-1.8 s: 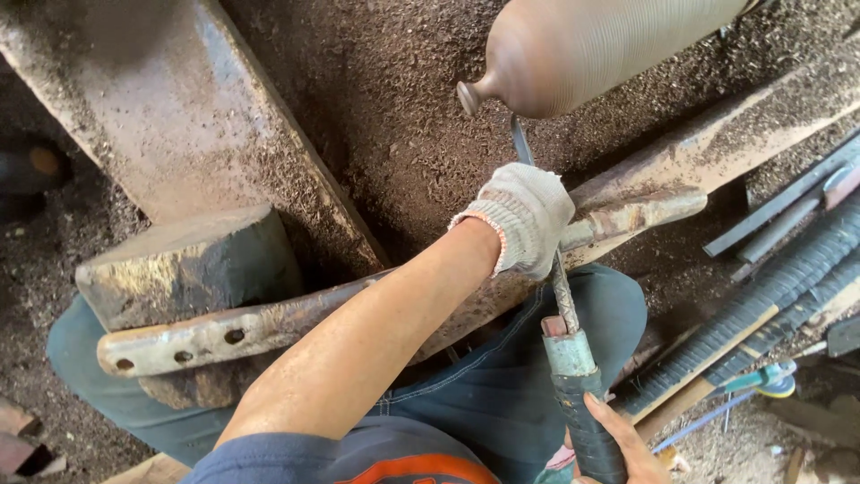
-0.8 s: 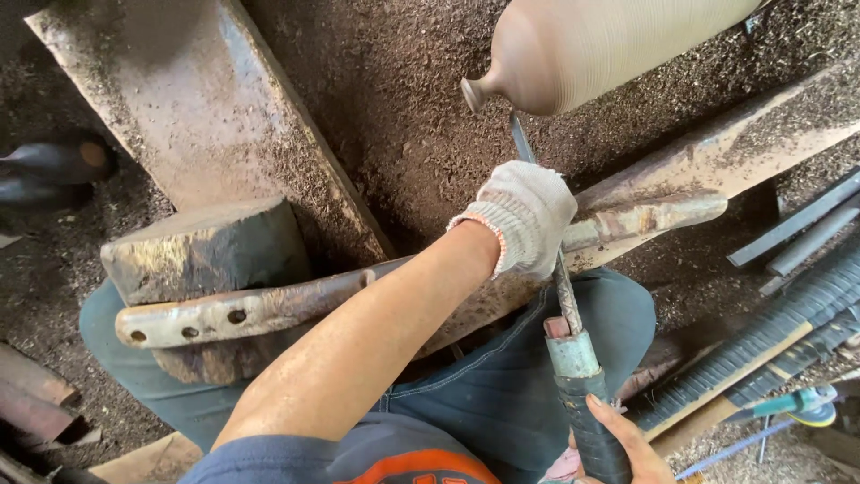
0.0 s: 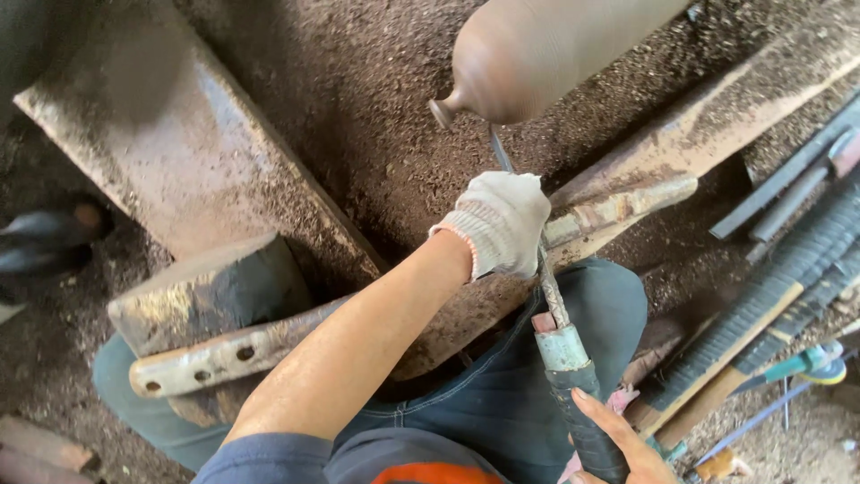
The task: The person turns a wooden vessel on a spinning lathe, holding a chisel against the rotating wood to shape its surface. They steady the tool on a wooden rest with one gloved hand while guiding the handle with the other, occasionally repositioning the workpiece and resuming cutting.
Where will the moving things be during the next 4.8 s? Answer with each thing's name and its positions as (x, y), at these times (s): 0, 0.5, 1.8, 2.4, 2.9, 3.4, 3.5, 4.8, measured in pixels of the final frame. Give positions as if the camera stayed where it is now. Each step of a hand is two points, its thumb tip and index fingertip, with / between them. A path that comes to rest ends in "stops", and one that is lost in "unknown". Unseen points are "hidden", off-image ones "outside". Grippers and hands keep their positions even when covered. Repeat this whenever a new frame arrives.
long turning chisel with black wrapped handle: (560, 336) (590, 349) (567, 354) (590, 340) (595, 329) (578, 343) (570, 349) (587, 345)
left hand: (517, 260)/(510, 236) (533, 258)/(520, 230) (528, 264)/(523, 226) (534, 253)/(523, 222) (531, 253)/(517, 221) (532, 265)/(522, 227) (531, 271)/(524, 230) (539, 261)/(526, 226)
right hand: (576, 471)/(578, 398) (640, 479)/(625, 418) (576, 480)/(574, 428) (643, 465)/(618, 416) (655, 449)/(630, 402) (597, 471)/(592, 419) (582, 481)/(577, 426) (617, 481)/(603, 424)

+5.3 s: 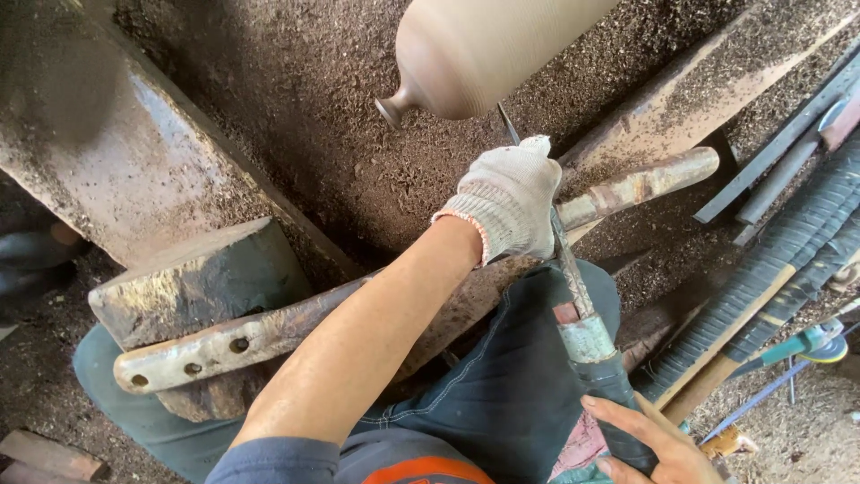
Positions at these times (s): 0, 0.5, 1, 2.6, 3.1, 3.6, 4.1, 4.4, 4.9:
long turning chisel with black wrapped handle: (583, 328) (590, 324) (610, 312) (598, 314) (569, 323) (658, 317) (737, 311) (790, 308) (598, 276)
wooden tool rest bar with three holes: (363, 292) (363, 292) (363, 292) (363, 292) (363, 292) (363, 292) (363, 292) (389, 266) (335, 247)
left hand: (543, 243)/(533, 203) (546, 245)/(532, 203) (553, 244)/(529, 200) (548, 235)/(533, 200) (541, 248)/(546, 197) (526, 106)/(476, 24) (458, 124)/(414, 38) (445, 219)/(395, 159) (455, 217)/(459, 181)
right hand: (601, 459)/(586, 400) (613, 458)/(596, 400) (659, 434)/(629, 380) (631, 445)/(612, 390) (578, 446)/(578, 389) unknown

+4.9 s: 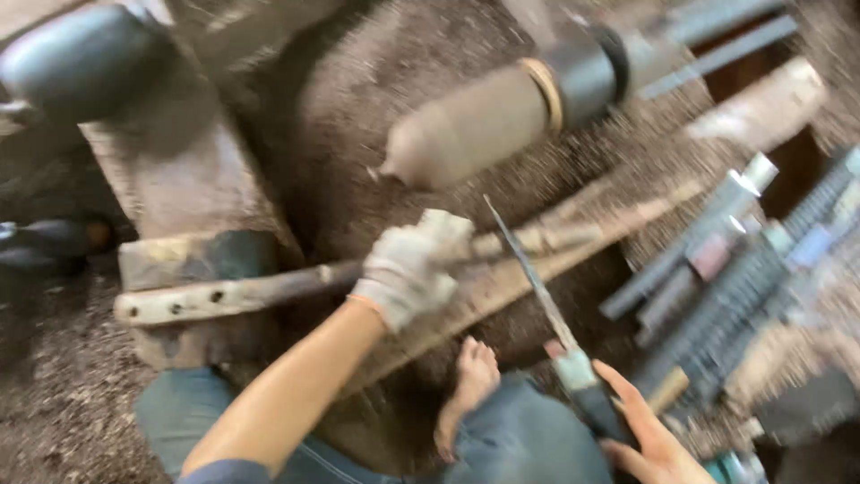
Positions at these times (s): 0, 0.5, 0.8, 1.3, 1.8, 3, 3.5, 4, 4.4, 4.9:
long turning chisel with black wrapped handle: (571, 360) (596, 335) (559, 331) (548, 343) (520, 357) (506, 354) (524, 351) (516, 351) (535, 340) (564, 324)
left hand: (451, 270)/(458, 241) (512, 254)/(508, 246) (476, 244)/(473, 244) (480, 263)/(472, 245) (481, 261)/(487, 247) (480, 276)/(481, 250) (474, 266)/(468, 260) (486, 262)/(487, 250) (485, 251)/(484, 244) (486, 248)/(482, 245)
right hand: (609, 448)/(604, 368) (640, 392)/(617, 342) (628, 437)/(601, 350) (594, 451)/(579, 362) (541, 463)/(542, 373) (521, 456)/(517, 370) (559, 455)/(540, 370) (520, 452)/(526, 368) (564, 439)/(557, 360) (615, 416)/(588, 338)

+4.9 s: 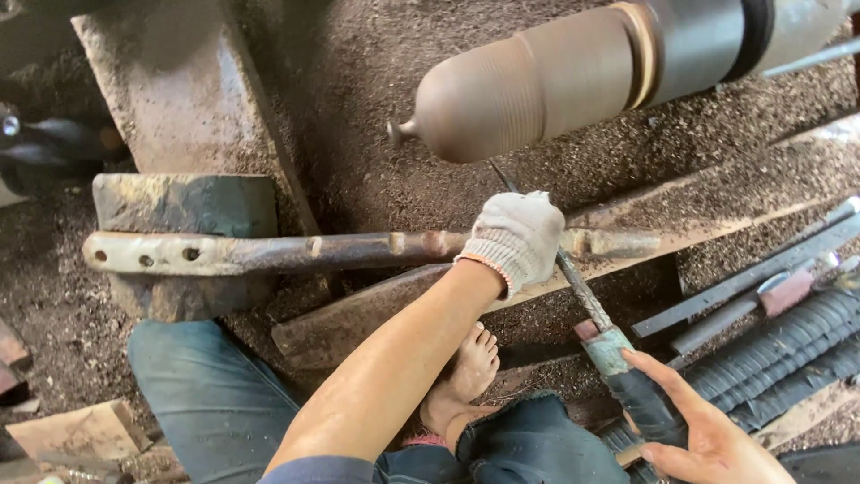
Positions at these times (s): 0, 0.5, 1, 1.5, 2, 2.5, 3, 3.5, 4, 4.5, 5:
long turning chisel with black wrapped handle: (606, 342) (595, 348) (557, 355) (576, 358) (591, 344) (601, 343) (562, 352) (577, 344) (582, 342) (542, 329) (585, 337)
left hand: (537, 243)/(531, 238) (554, 254)/(546, 239) (542, 245)/(546, 222) (555, 215)/(557, 205) (542, 228)/(533, 222) (542, 234)/(544, 219) (538, 240)/(544, 227) (525, 247)/(521, 234) (545, 235)/(547, 224) (529, 224)/(538, 212) (532, 239)/(530, 229)
right hand: (639, 446)/(624, 356) (622, 464)/(617, 372) (556, 475)/(574, 375) (566, 477)/(590, 377) (609, 466)/(618, 378) (621, 468)/(630, 372) (557, 462)/(577, 364) (592, 458)/(595, 360) (596, 453)/(597, 352) (542, 434)/(550, 343) (610, 446)/(592, 347)

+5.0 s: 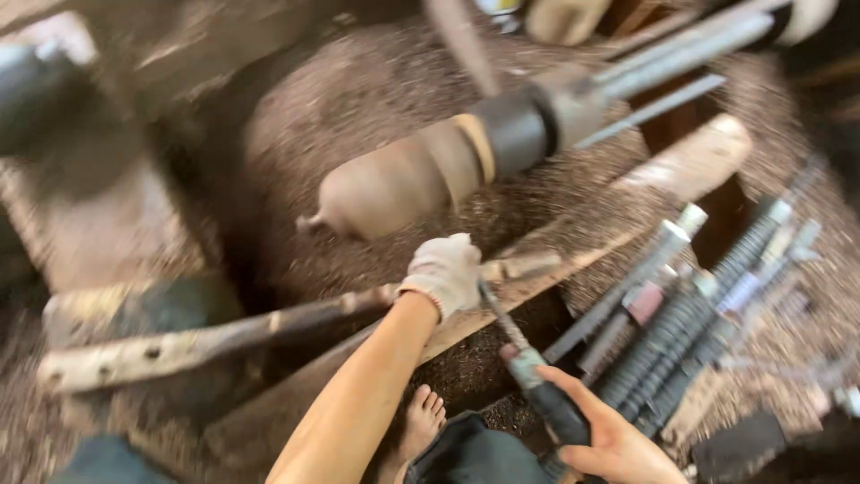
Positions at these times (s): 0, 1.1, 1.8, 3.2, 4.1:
long turning chisel with black wrapped handle: (524, 360) (526, 367) (552, 344) (529, 365) (529, 364)
left hand: (462, 284)/(459, 276) (478, 288)/(470, 278) (479, 281)/(469, 274) (481, 294)/(473, 281) (478, 291)/(474, 280)
right hand: (568, 455)/(533, 369) (556, 468)/(546, 378) (608, 431)/(579, 355) (556, 469)/(544, 385) (561, 470)/(545, 376)

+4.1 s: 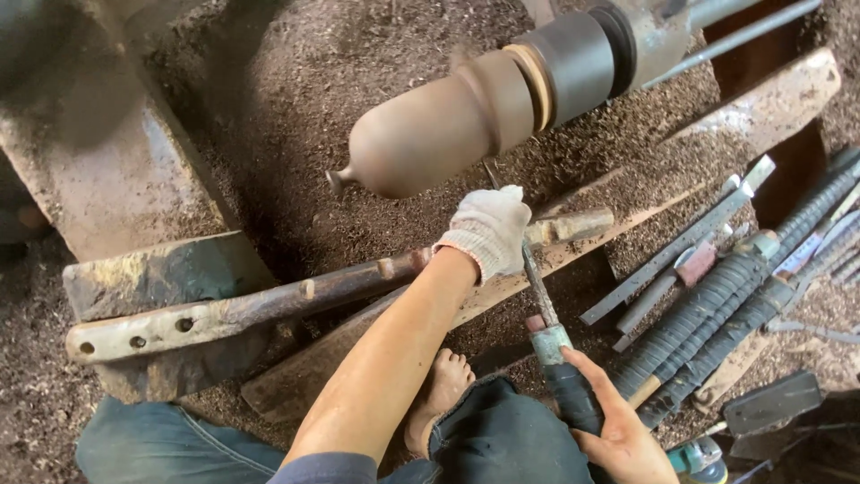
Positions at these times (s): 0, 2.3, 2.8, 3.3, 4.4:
long turning chisel with black wrapped handle: (548, 336) hidden (640, 326) (583, 318) (554, 281)
left hand: (498, 259)/(492, 247) (504, 164)/(478, 80) (504, 234)/(476, 153) (302, 368)/(233, 341) (485, 195)/(481, 189)

